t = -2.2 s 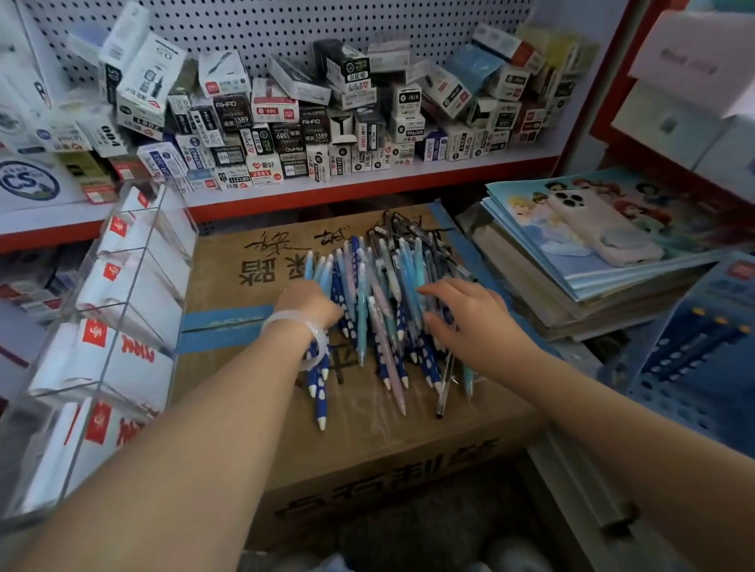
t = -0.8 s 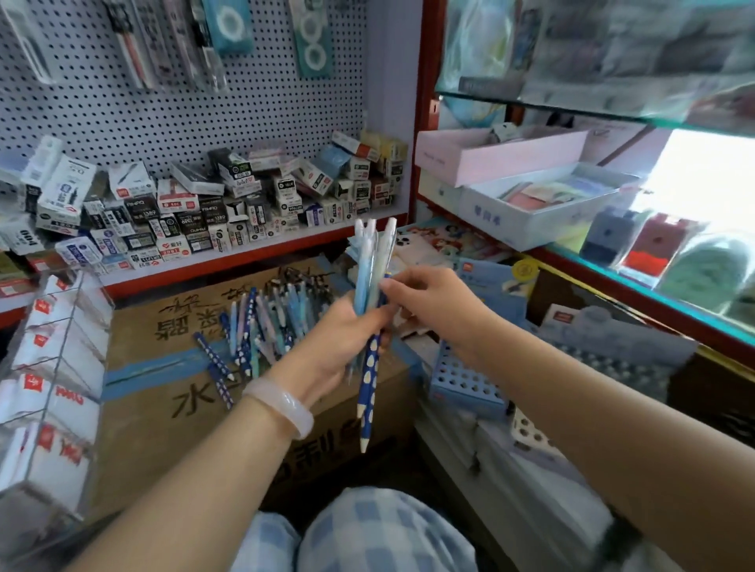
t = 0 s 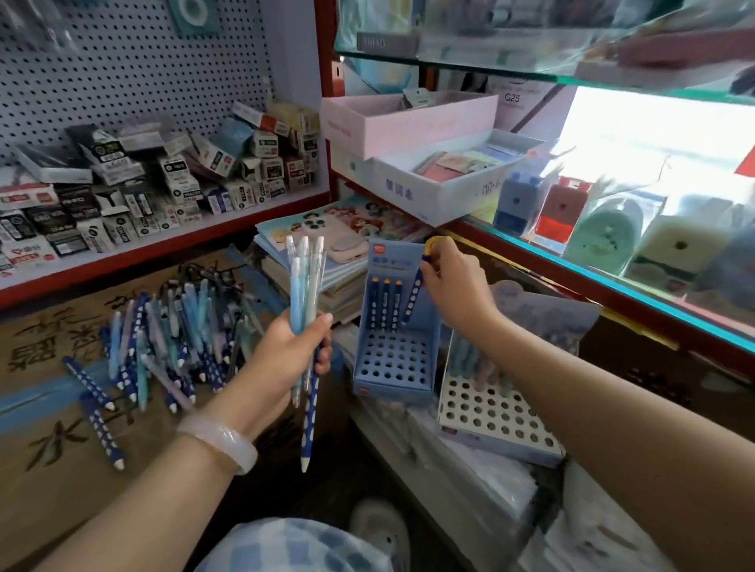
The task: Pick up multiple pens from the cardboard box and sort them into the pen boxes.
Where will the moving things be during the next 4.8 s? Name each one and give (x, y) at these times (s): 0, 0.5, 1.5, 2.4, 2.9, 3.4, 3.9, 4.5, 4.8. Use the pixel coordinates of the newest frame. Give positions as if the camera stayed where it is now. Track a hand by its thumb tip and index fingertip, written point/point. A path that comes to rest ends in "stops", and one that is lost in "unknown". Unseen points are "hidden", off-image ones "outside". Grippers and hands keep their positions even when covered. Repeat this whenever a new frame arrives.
navy spotted pen: (310, 413) (315, 397) (329, 392) (433, 303) (420, 302) (419, 303) (416, 308) hidden hidden
pale gray pen: hidden hidden hidden hidden hidden hidden hidden (325, 333) (360, 337)
light blue pen: (296, 313) (300, 315) (283, 308) (277, 317) (289, 319) (288, 319) (292, 322) (297, 326) (326, 329)
left hand: (328, 314)/(326, 323) (330, 315)/(328, 320) (314, 317)/(320, 321) (307, 321)/(309, 320) (315, 323)/(318, 323) (315, 323)/(319, 322) (320, 327)/(323, 323) (336, 326)/(341, 331) (360, 323)/(372, 331)
right hand: (421, 257)/(428, 257) (413, 274)/(420, 276) (330, 367)/(326, 376) (425, 302)/(430, 291) (425, 295)/(428, 291) (420, 295)/(425, 291) (422, 290)/(426, 295) (377, 303)/(376, 329) (364, 282)/(363, 295)

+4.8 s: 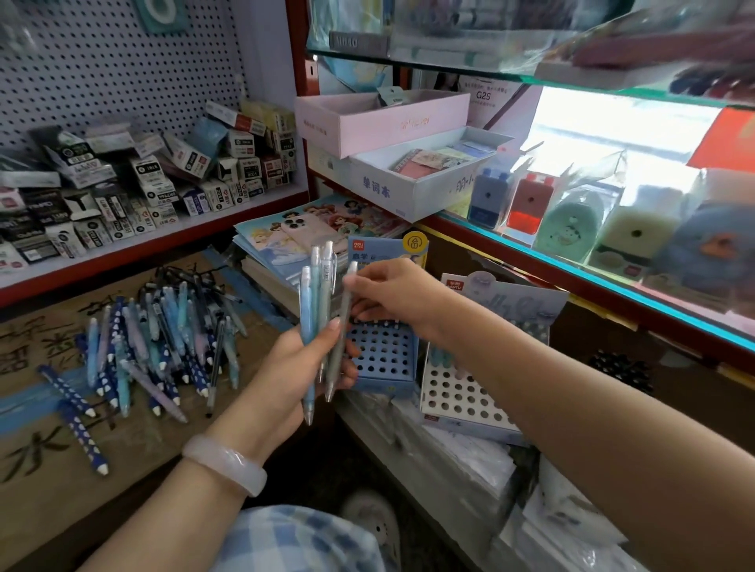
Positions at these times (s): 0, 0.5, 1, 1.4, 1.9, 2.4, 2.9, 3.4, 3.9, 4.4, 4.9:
pale gray pen: (341, 330) (492, 321) (519, 345) (504, 358) (502, 359) stops
pale gray pen: hidden (406, 310) (419, 332) (414, 343) (412, 355) (435, 351) (509, 348) (499, 361) (494, 370) stops
light blue pen: hidden hidden hidden hidden (408, 334) (412, 346) (396, 329) (389, 332) (393, 339) (421, 362) (463, 338)
pale teal pen: hidden hidden hidden hidden hidden (399, 345) (384, 327) (378, 331) (376, 338) (385, 350) (363, 338)
light blue pen: (307, 324) (363, 344) (376, 353) (377, 351) (379, 357) (381, 367) (367, 355) (362, 358) (356, 361) (369, 366) (340, 359)
left hand: (340, 317)/(352, 324) (395, 331)/(400, 355) (404, 347)/(412, 365) (406, 350)/(414, 362) (408, 363)/(418, 375) (409, 374)/(419, 387) (393, 354)/(405, 363) (387, 357)/(401, 364) (384, 366)/(400, 358) (398, 366)/(412, 370) (362, 355)/(368, 356)
right hand: (343, 277)/(342, 289) (496, 279)/(507, 285) (528, 325)/(527, 328) (512, 350)/(514, 354) (455, 333)/(445, 342) (454, 312)/(449, 317) (514, 332)/(519, 329) (502, 355)/(506, 354) (497, 375)/(505, 385) (443, 312)/(438, 318) (475, 309)/(472, 305)

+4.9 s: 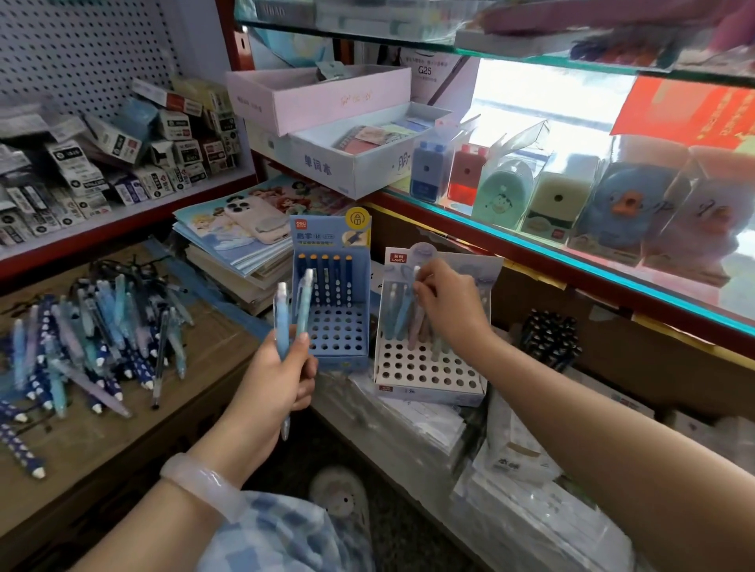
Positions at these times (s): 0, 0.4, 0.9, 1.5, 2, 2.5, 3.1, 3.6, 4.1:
light blue pen: (406, 307) (391, 313) (389, 321) stops
pale teal pen: (303, 313) (306, 310) (313, 309) (344, 315) (442, 289) (480, 317) (468, 326) (462, 343) hidden
light blue pen: (283, 336) (278, 333) (282, 338) (304, 332) (325, 329) (331, 336) (322, 345) (337, 365) (351, 364)
left hand: (305, 330)/(311, 331) (300, 332)/(304, 327) (306, 337)/(310, 333) (333, 331)/(345, 335) (345, 329)/(356, 350) (359, 340)/(357, 350) (351, 347)/(350, 354) (346, 343)/(361, 361) (359, 330)/(389, 376)
right hand: (418, 279)/(415, 276) (397, 289)/(399, 290) (397, 309)/(399, 304) (365, 277)/(345, 269) (451, 252)/(454, 253) (486, 297)/(487, 296) (475, 316)/(476, 323) (438, 301)/(442, 302) (362, 308)/(359, 309)

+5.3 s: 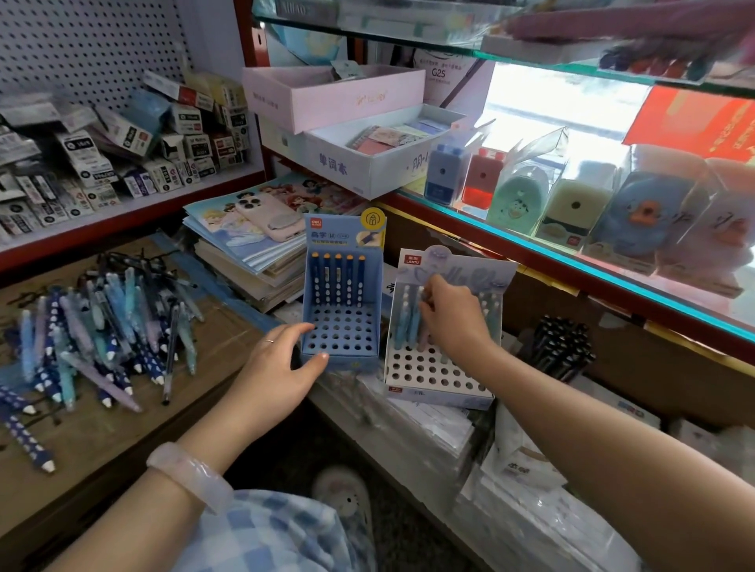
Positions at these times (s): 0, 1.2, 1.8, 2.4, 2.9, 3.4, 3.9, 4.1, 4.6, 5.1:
light blue pen: (27, 346) (27, 346) (27, 346) (27, 346) (27, 346) outside outside outside (216, 251) (347, 242)
navy spotted pen: hidden hidden hidden hidden hidden hidden hidden hidden (197, 327) (291, 344)
bunch of navy spotted pens: hidden hidden outside (2, 424) outside outside outside outside (149, 329) (259, 345)
left hand: (324, 343)/(315, 311) (306, 345)/(302, 318) (90, 359)/(79, 329) (54, 416)/(33, 436) (12, 349)/(10, 380) (40, 360)/(19, 369) outside (14, 349)/(8, 369) (212, 284)/(226, 291) (308, 307)/(322, 317)
right hand: (423, 295)/(424, 296) (409, 290)/(416, 314) (114, 295)/(125, 286) (46, 328)/(54, 316) (97, 315)/(100, 306) (116, 307)/(111, 301) (146, 300)/(141, 294) (148, 293)/(143, 288) (218, 244)/(215, 266) (378, 207)/(369, 216)

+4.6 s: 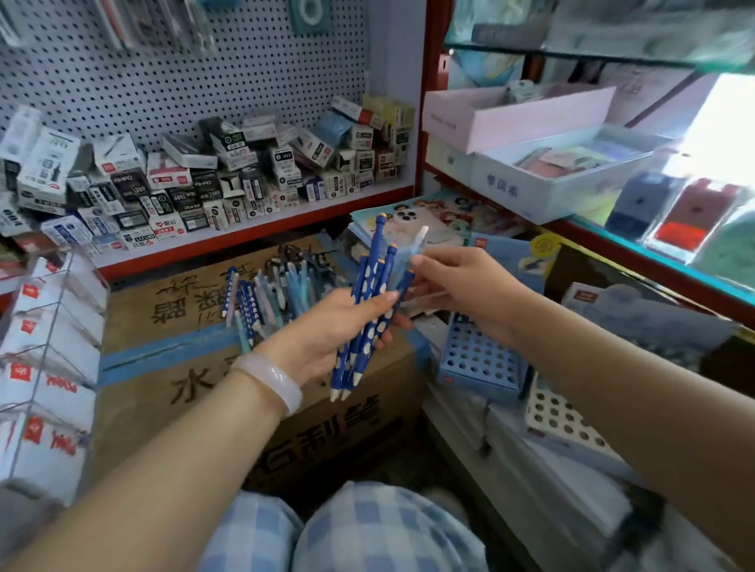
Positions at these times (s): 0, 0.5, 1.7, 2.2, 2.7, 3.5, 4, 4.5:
light blue pen: (403, 262) (531, 270) (557, 373) hidden hidden hidden hidden hidden
navy spotted pen: (380, 328) (490, 373) (503, 392) (476, 379) (478, 366) (538, 302) stops
bunch of navy spotted pens: (359, 324) (454, 362) (473, 383) (448, 377) (433, 371) (396, 370) stops
left hand: (399, 292)/(408, 300) (488, 331)/(499, 344) (493, 354)/(503, 356) (470, 347)/(476, 348) (453, 347)/(463, 354) (422, 346)/(426, 360) (418, 354)/(426, 369) (420, 355)/(426, 369)
right hand: (408, 257)/(399, 275) (576, 239)/(565, 247) (568, 364)/(568, 367) (519, 364)/(514, 376) (487, 320)/(484, 336) (543, 279)/(546, 274) (545, 282)/(545, 279) (545, 275)/(545, 270)

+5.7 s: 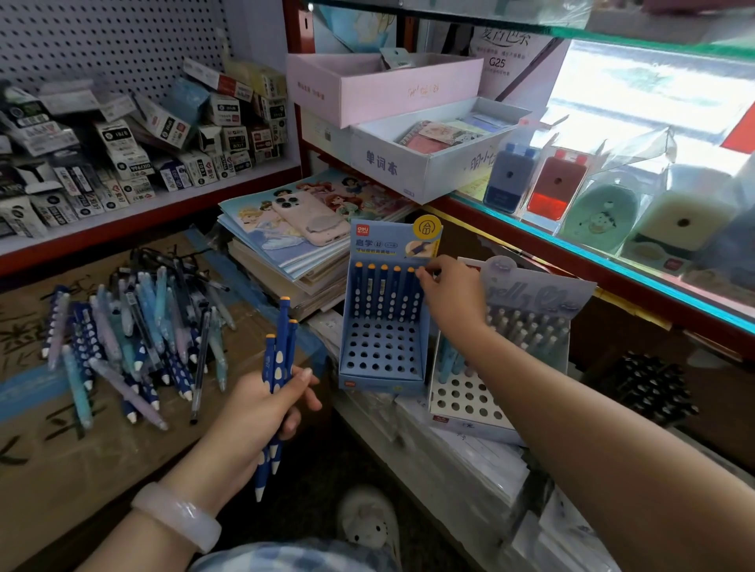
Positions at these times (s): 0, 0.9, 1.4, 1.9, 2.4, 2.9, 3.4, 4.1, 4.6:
navy spotted pen: (285, 377) (301, 363) (373, 277) (363, 294) (359, 297) (352, 296) stops
navy spotted pen: hidden (292, 344) (257, 347) (251, 336) (270, 343) (305, 336) (387, 281) (370, 300) (368, 288)
bunch of navy spotted pens: (270, 407) (285, 389) (253, 394) (246, 394) (260, 402) (271, 393) (261, 397) (262, 392) (283, 391)
left hand: (306, 369)/(316, 383) (318, 335)/(327, 337) (281, 341)/(289, 348) (256, 322)/(268, 353) (269, 344)/(284, 349) (287, 337)/(295, 341) (281, 344)/(293, 344) (279, 349)/(297, 342) (304, 345)/(304, 342)
right hand: (421, 265)/(424, 265) (316, 304)/(315, 329) (405, 237)/(398, 244) (362, 268)/(373, 270) (352, 288)/(366, 287) (311, 315)/(306, 329) (389, 273)/(392, 265) (373, 296)/(378, 292) (305, 323)/(296, 335)

